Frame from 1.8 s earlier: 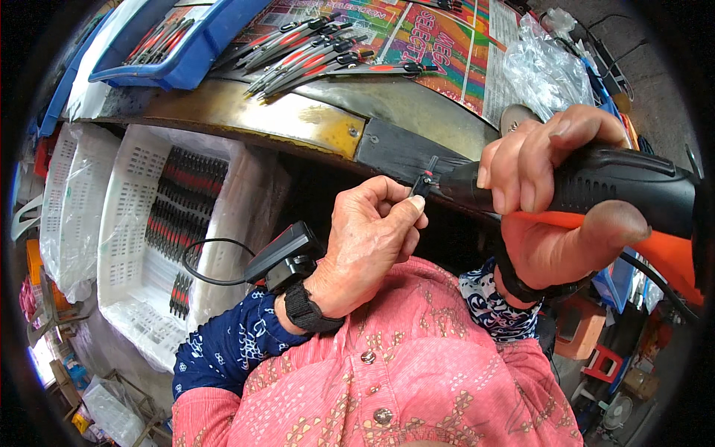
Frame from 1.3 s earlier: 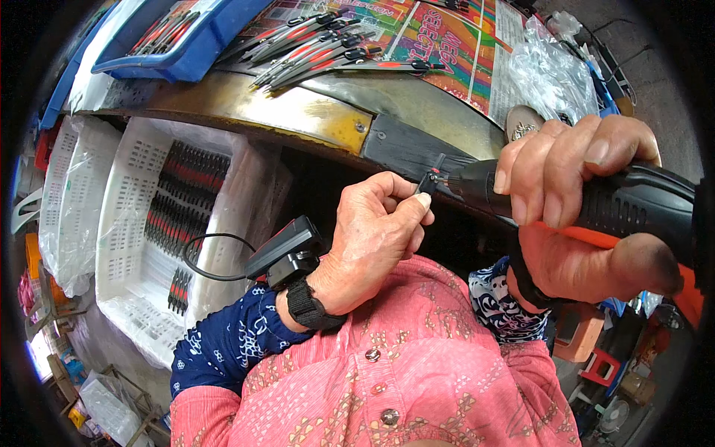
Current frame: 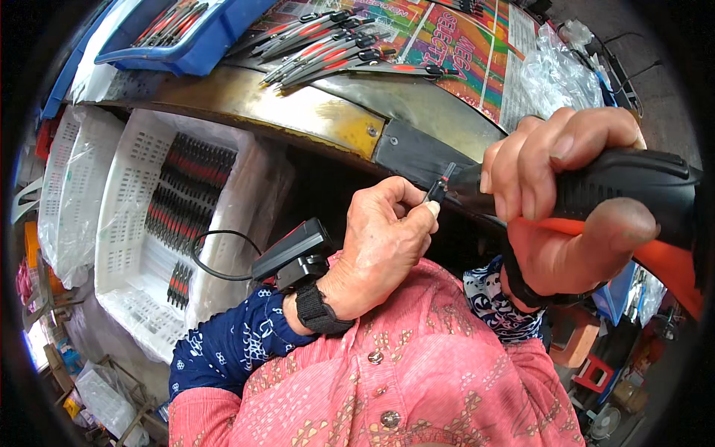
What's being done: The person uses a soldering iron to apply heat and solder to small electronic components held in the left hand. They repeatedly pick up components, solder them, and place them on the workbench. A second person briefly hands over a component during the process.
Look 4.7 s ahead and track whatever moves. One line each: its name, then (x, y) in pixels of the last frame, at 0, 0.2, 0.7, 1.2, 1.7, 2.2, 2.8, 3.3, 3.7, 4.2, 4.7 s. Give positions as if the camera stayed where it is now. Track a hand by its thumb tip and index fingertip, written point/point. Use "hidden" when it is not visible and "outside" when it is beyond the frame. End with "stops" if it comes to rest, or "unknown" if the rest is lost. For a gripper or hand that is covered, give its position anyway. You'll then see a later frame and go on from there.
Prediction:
black and orange electric tool: (603, 201) (602, 201) (631, 243) (648, 275) (646, 255) (647, 250) (630, 224) (636, 222) (637, 226) (645, 241) hidden
gray and red drawing compass: (433, 197) (434, 196) (434, 194) (333, 40) hidden hidden hidden hidden hidden hidden hidden
gray and red drawing compass: hidden hidden hidden hidden hidden hidden hidden (473, 49) (464, 51) (513, 43) (428, 192)
left hand: (436, 203)/(431, 212) (436, 205)/(431, 214) (436, 207)/(427, 203) (335, 45)/(332, 27) (392, 63)/(395, 45) (381, 69)/(390, 45) (436, 7)/outside (460, 46)/(485, 33) (454, 52)/(469, 44) (511, 50)/(524, 35) (432, 197)/(428, 188)
right hand: (651, 296)/(572, 153) (653, 281)/(566, 144) (646, 292)/(555, 105) (643, 347)/(631, 215) (638, 300)/(629, 196) (639, 270)/(617, 202) (602, 267)/(621, 197) (643, 245)/(612, 195) (623, 251)/(619, 194) (647, 276)/(623, 201) unknown

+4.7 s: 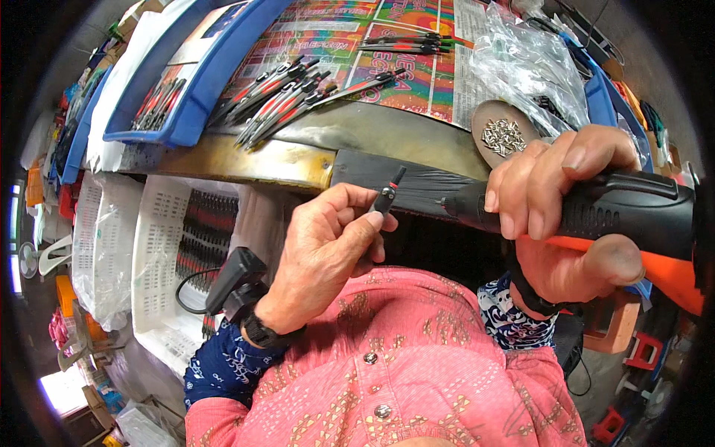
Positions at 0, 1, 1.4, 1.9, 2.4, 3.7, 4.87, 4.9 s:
black and orange electric tool: hidden hidden hidden hidden hidden (501, 188) (502, 174) (517, 179)
gray and red drawing compass: (379, 208) (394, 210) stops
left hand: (380, 212)/(382, 204) (396, 214)/(396, 218) (396, 215)/(396, 218) stops

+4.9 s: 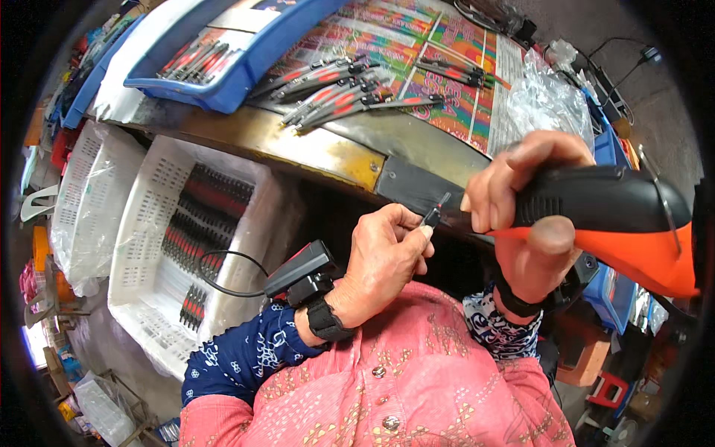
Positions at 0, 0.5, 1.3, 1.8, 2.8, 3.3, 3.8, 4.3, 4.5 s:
black and orange electric tool: (587, 217) (628, 247) (626, 239) (620, 243) (625, 235) (622, 245) (599, 245) (581, 232) (578, 232)
gray and red drawing compass: (429, 222) (343, 86) hidden hidden hidden hidden hidden hidden hidden
gray and red drawing compass: (451, 74) (451, 74) (451, 74) (451, 74) (473, 72) (453, 194) (422, 231) (426, 222) (427, 222)
left hand: (429, 230)/(425, 233) (338, 90)/(335, 74) (405, 109)/(400, 107) (387, 109)/(391, 96) (471, 79)/(472, 69) (456, 207)/(446, 197) (427, 225)/(423, 230) (430, 227)/(428, 235) (430, 228)/(427, 235)
right hand: (568, 228)/(506, 139) (638, 283)/(593, 182) (624, 259)/(588, 193) (561, 276)/(594, 200) (578, 267)/(603, 198) (629, 303)/(598, 198) (601, 286)/(552, 177) (594, 274)/(537, 168) (595, 276)/(534, 167)

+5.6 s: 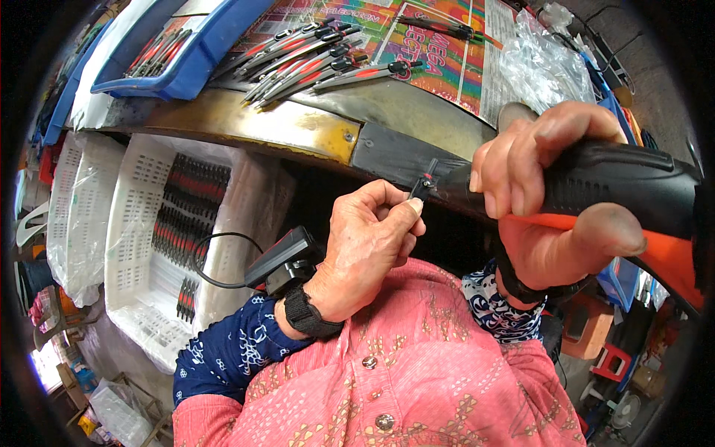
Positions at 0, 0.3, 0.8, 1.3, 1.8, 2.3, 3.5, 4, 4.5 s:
black and orange electric tool: (598, 199) (594, 199) (590, 201) (585, 179) (569, 157) (567, 165) (651, 226) (637, 219) (651, 232)
gray and red drawing compass: (417, 193) (416, 193) (417, 194) (417, 193) (416, 194) (417, 193) (394, 65) hidden hidden
gray and red drawing compass: (437, 27) (437, 27) (437, 27) (437, 27) (437, 27) (437, 27) (437, 27) (439, 30) (476, 30)
left hand: (420, 202)/(418, 212) (421, 203)/(417, 210) (420, 201)/(417, 211) (418, 198)/(414, 210) (419, 201)/(416, 211) (421, 200)/(417, 212) (393, 47)/(392, 34) (436, 36)/(438, 26) (480, 39)/(474, 31)
right hand: (648, 242)/(515, 114) (652, 276)/(525, 112) (652, 285)/(533, 114) (637, 266)/(509, 100) (625, 236)/(499, 91) (618, 193)/(503, 79) (639, 237)/(617, 165) (600, 230)/(613, 178) (646, 250)/(622, 183)

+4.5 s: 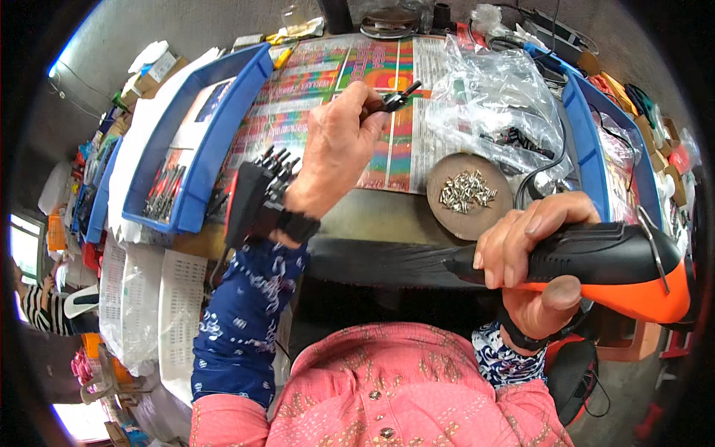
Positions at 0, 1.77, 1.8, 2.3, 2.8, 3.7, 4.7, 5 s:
black and orange electric tool: (584, 266) (371, 323) (370, 323) (354, 323) (335, 318) (355, 322) (326, 309) (308, 297)
gray and red drawing compass: (380, 106) (364, 280) (364, 280) (366, 280) (367, 280) (366, 278) (366, 280) (360, 281)
left hand: (384, 115)/(378, 109) (363, 286)/(368, 294) (363, 286)/(368, 294) (364, 288)/(367, 296) (365, 287)/(367, 297) (366, 285)/(367, 295) (364, 286)/(365, 296) (357, 285)/(358, 295)
right hand: (560, 303)/(536, 214) (339, 364)/(367, 246) (339, 363)/(367, 247) (325, 364)/(355, 251) (306, 357)/(343, 255) (350, 407)/(344, 230) (308, 384)/(323, 226) (284, 366)/(313, 224)

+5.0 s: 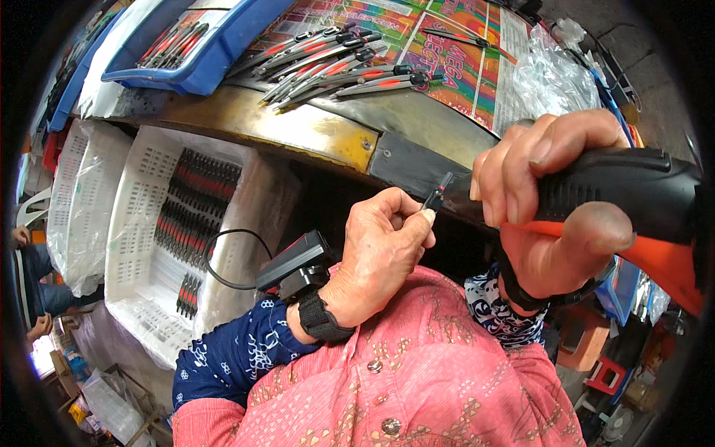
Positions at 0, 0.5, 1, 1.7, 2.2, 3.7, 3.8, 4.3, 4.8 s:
black and orange electric tool: (595, 199) (590, 194) (634, 245) (641, 250) (638, 241) (620, 255) (615, 254) (622, 265) (622, 259)
gray and red drawing compass: (431, 203) (430, 204) (417, 216) (368, 54) hidden hidden hidden hidden hidden
gray and red drawing compass: (460, 38) (460, 38) (460, 38) (460, 38) (460, 38) (468, 232) (436, 241) (433, 243) (462, 235)
left hand: (433, 207)/(428, 219) (432, 212)/(427, 223) (431, 222)/(417, 200) (365, 65)/(363, 48) (438, 41)/(435, 34) (461, 202)/(457, 178) (452, 205)/(454, 183) (440, 220)/(442, 211) (447, 224)/(447, 228)
right hand: (637, 276)/(527, 116) (641, 265)/(525, 111) (677, 299)/(614, 139) (648, 271)/(618, 180) (645, 263)/(612, 187) (638, 275)/(613, 204) (640, 282)/(612, 202) (645, 306)/(614, 188) (640, 327)/(616, 181)

